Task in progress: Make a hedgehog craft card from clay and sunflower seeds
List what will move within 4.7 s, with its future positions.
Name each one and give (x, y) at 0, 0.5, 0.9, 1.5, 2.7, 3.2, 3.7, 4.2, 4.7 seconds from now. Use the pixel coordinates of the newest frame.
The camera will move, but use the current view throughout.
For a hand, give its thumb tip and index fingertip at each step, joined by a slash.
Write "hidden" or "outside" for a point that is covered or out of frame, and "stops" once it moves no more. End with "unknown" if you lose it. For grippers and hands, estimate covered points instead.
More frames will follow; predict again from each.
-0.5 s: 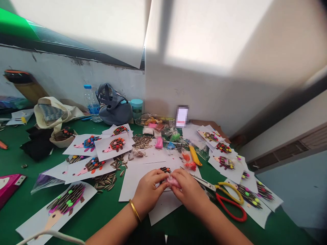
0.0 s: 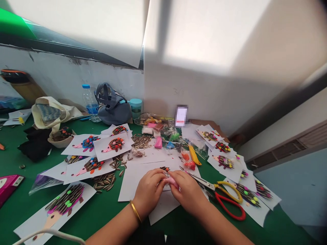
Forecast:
light pink clay in a clear bag: (171, 180) (171, 181) (173, 180) (182, 162) (179, 160) stops
left hand: (165, 180)/(168, 179) (166, 181)/(168, 182) (167, 180)/(169, 180) (165, 175)/(168, 172) (138, 160)/(158, 157) (140, 161)/(159, 158) (140, 161)/(160, 159) (139, 161)/(158, 157) (138, 160)/(156, 156)
right hand: (173, 183)/(167, 173) (174, 183)/(168, 175) (175, 183)/(170, 174) (183, 166)/(181, 155) (151, 194)/(147, 182) (146, 218)/(145, 183) (149, 209)/(148, 180) (147, 219)/(144, 186) (149, 208)/(143, 192)

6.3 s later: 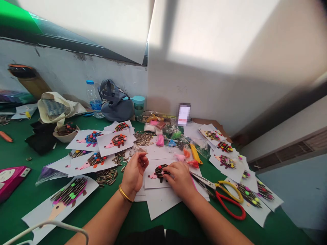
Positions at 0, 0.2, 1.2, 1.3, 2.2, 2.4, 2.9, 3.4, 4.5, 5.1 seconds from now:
light pink clay in a clear bag: (180, 158) (180, 158) (179, 158) (179, 157) (166, 174) (170, 175) (174, 175) (173, 174) (179, 162) (176, 161)
left hand: (140, 151)/(144, 153) (140, 151)/(144, 154) (141, 152)/(145, 154) (143, 152)/(145, 154) (166, 173)/(167, 175) (166, 175)/(166, 174) (167, 177)/(170, 177) (166, 176)/(169, 174) (166, 169)/(166, 164) (156, 161)/(170, 162)
right hand: (164, 172)/(163, 170) (165, 172)/(164, 171) (181, 160)/(182, 155) (181, 159)/(181, 154) (169, 176)/(163, 168) (169, 180)/(165, 167) (170, 174)/(168, 172) (170, 173)/(167, 168) (179, 166)/(175, 157) (170, 173)/(167, 173)

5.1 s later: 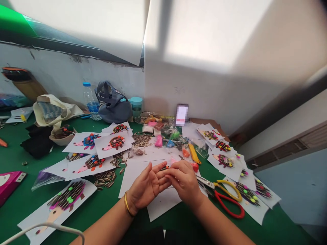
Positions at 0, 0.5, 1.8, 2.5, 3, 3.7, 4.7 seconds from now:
light pink clay in a clear bag: (174, 162) (174, 162) (167, 175) (170, 178) (170, 180) (172, 177) (184, 158)
small pink clay ball: (168, 174) (170, 169) hidden hidden hidden hidden (161, 158)
left hand: (154, 163)/(168, 163) (162, 168)/(167, 168) (165, 176)/(168, 174) (165, 177)/(166, 178) (167, 178)/(169, 180) (166, 176)/(169, 177) (166, 159)/(163, 157)
right hand: (168, 174)/(165, 174) (174, 169)/(170, 168) (169, 179)/(164, 167) (169, 179)/(163, 167) (169, 181)/(163, 168) (169, 179)/(164, 167) (182, 161)/(183, 154)

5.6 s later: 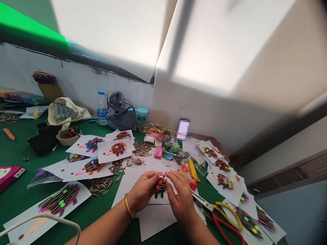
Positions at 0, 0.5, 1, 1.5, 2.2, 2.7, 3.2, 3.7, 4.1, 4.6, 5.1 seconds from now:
small pink clay ball: (162, 176) (161, 178) (172, 178) hidden hidden hidden hidden hidden (175, 184) (171, 185) (171, 186)
left hand: (162, 175)/(164, 177) (163, 180)/(160, 174) (160, 178)/(167, 171) (144, 164)/(164, 167) (143, 164)/(168, 169) (143, 164)/(164, 164) (136, 159)/(159, 159) (140, 161)/(161, 160) (137, 153)/(153, 157) (147, 166)/(150, 168) (151, 169)/(152, 170)
right hand: (169, 184)/(165, 174) (168, 188)/(161, 179) (176, 178)/(173, 172) (156, 198)/(151, 183) (151, 207)/(156, 180) (146, 218)/(145, 191) (152, 203)/(146, 188) (159, 199)/(150, 192) (178, 188)/(174, 182) (174, 188)/(171, 185) (173, 188)/(172, 188)

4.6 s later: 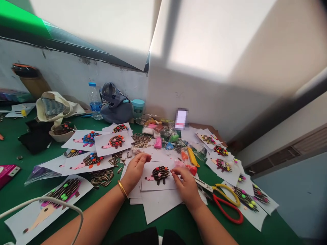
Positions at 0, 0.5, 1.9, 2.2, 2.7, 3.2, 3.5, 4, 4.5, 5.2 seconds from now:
blue clay in a clear bag: (170, 146) (170, 146) (170, 146) (170, 146) (170, 146) (170, 146) (168, 146) (168, 157) (165, 169) (163, 170)
left hand: (146, 155)/(150, 157) (151, 157)/(152, 159) (145, 154)/(150, 157) (147, 155)/(146, 160) (145, 154)/(146, 164) (146, 155)/(147, 164) (147, 154)/(148, 164) (153, 163)/(154, 158) (159, 171)/(158, 168) (160, 170)/(156, 167)
right hand: (174, 174)/(172, 172) (174, 175)/(173, 175) (172, 175)/(170, 173) (181, 170)/(178, 169) (185, 153)/(188, 155) (190, 154)/(187, 147) (175, 148)/(167, 142) (167, 159)/(164, 155) (165, 171)/(160, 167) (163, 172)/(160, 169)

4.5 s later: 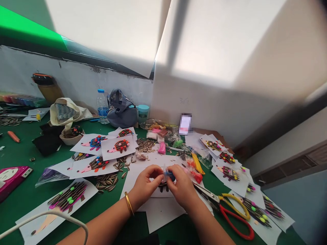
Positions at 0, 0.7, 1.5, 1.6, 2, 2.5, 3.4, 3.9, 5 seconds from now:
blue clay in a clear bag: (169, 175) (168, 176) (170, 174) (170, 174) (166, 176) (164, 175) (165, 175) (179, 163) (182, 155)
small piece of blue clay: hidden hidden hidden hidden hidden hidden hidden (157, 167) (162, 175)
left hand: (164, 177)/(163, 174) (164, 176)/(160, 173) (158, 168)/(159, 163) (158, 169)/(157, 164) (163, 177)/(164, 177) (162, 176)/(163, 175) (163, 177)/(164, 176) (158, 168)/(160, 167) (165, 175)/(164, 184)
right hand: (169, 178)/(165, 173) (168, 178)/(164, 175) (169, 177)/(167, 170) (169, 177)/(167, 170) (167, 179)/(162, 169) (167, 180)/(161, 169) (168, 178)/(163, 176) (180, 166)/(177, 156) (164, 181)/(160, 177)

